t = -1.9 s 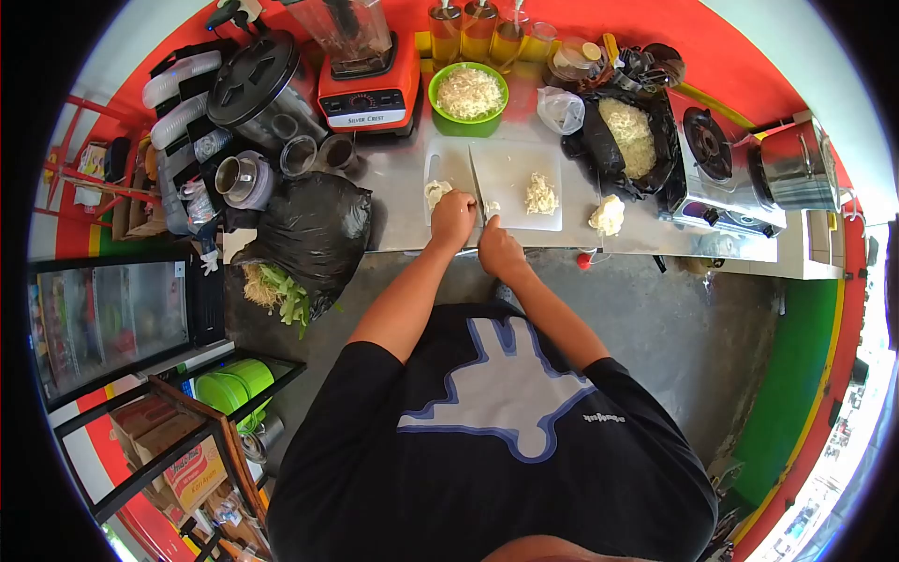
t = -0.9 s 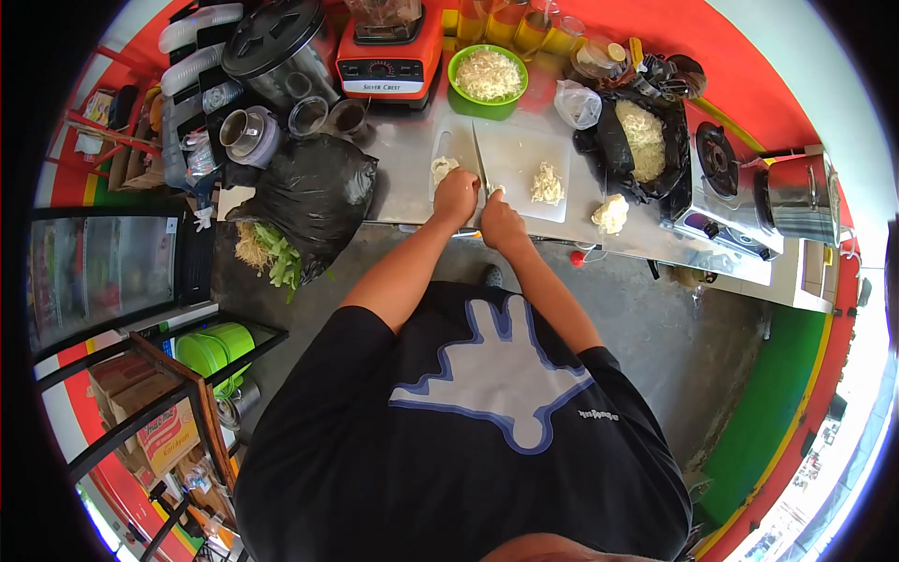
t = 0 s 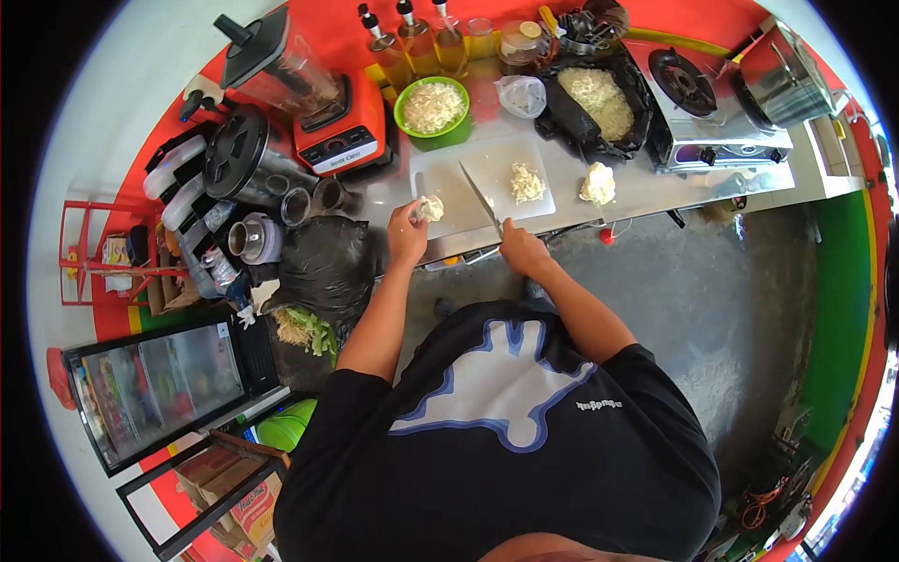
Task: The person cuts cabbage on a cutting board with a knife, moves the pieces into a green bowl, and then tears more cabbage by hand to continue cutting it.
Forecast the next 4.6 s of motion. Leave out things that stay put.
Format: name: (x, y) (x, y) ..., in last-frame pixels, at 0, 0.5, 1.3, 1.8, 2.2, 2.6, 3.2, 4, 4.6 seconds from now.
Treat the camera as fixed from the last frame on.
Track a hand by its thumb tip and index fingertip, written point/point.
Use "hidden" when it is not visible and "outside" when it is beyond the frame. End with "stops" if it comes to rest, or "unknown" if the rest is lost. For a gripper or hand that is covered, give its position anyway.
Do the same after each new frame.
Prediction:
kitchen knife: (480, 197) (511, 185) (472, 196) (451, 213) (448, 211) (437, 199) (483, 193) stops
small pale cabbage chunk: (430, 209) (463, 206) (448, 218) (446, 212) (445, 208) (442, 205) (456, 201) (431, 215) (431, 215)
left hand: (425, 215)/(419, 198) (466, 211)/(453, 200) (437, 216)/(440, 209) (444, 219)/(440, 209) (441, 219)/(438, 207) (441, 223)/(440, 211) (449, 200)/(447, 186) (476, 204)/(478, 195) (477, 205)/(480, 194)
right hand: (510, 239)/(512, 230) (544, 232)/(547, 219) (509, 233)/(512, 217) (489, 249)/(492, 231) (478, 249)/(487, 241) (467, 233)/(475, 226) (497, 237)/(511, 230) (507, 236)/(512, 229) (503, 231)/(508, 225)

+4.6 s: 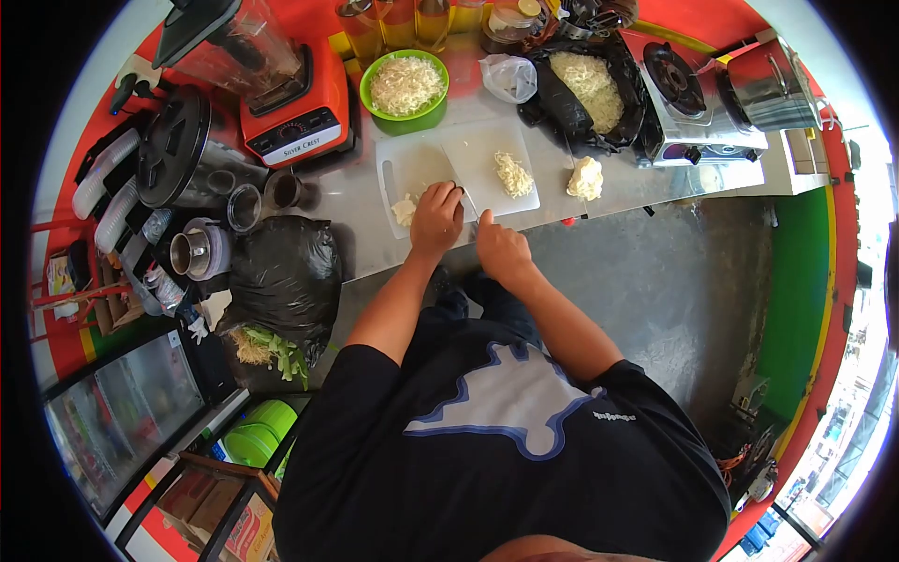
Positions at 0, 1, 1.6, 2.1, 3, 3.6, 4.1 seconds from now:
left hand: (458, 200)/(461, 188) (456, 201)/(457, 190) (454, 194)/(456, 193) (451, 193)/(454, 194) (451, 194)/(440, 184) (441, 199)/(447, 197) (437, 195)/(444, 192)

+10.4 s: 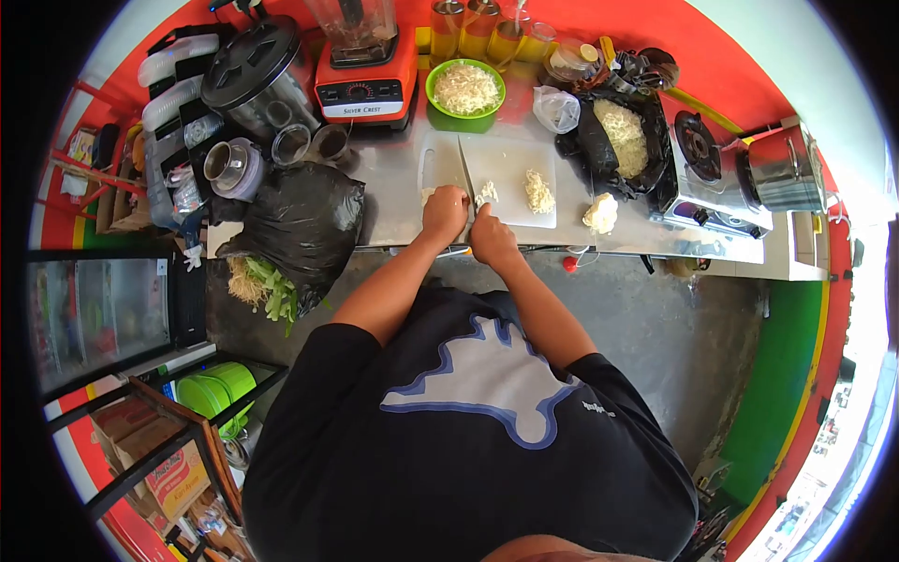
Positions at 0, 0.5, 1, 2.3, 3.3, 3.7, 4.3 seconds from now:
kitchen knife: (468, 176) (470, 173) (464, 191) (467, 192) (480, 169) (487, 184) (484, 186)
small pale cabbage chunk: (427, 194) (427, 194) (433, 203) (467, 204) (470, 192) (477, 193) (479, 194)
left hand: (465, 197)/(464, 198) (460, 192)/(462, 194) (431, 193)/(432, 178) (460, 202)/(459, 195) (465, 197)/(465, 186) (470, 200)/(478, 190) (481, 196)/(481, 188)
right hand: (481, 227)/(488, 217) (482, 219)/(488, 211) (479, 240)/(487, 230) (478, 243)/(488, 234) (482, 223)/(494, 216) (495, 236)/(506, 228) (493, 229)/(499, 225)

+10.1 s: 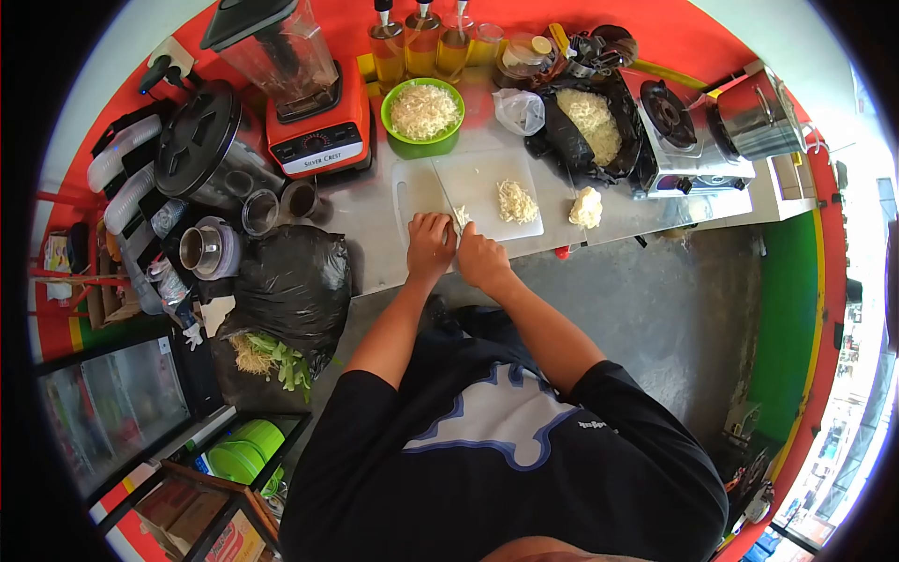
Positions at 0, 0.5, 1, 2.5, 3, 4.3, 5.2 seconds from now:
kitchen knife: (448, 198) (447, 200) (448, 203) (441, 199) (441, 201) (460, 207) (471, 209)
left hand: (450, 223)/(450, 216) (448, 224)/(449, 218) (449, 224)/(448, 218) (445, 225)/(446, 224) (450, 236)/(454, 227) (435, 254)/(430, 239) (433, 247)/(431, 241)
right hand: (470, 247)/(474, 236) (469, 251)/(473, 239) (469, 256)/(474, 244) (469, 245)/(472, 235) (469, 247)/(473, 235) (487, 246)/(493, 233) (495, 248)/(501, 237)

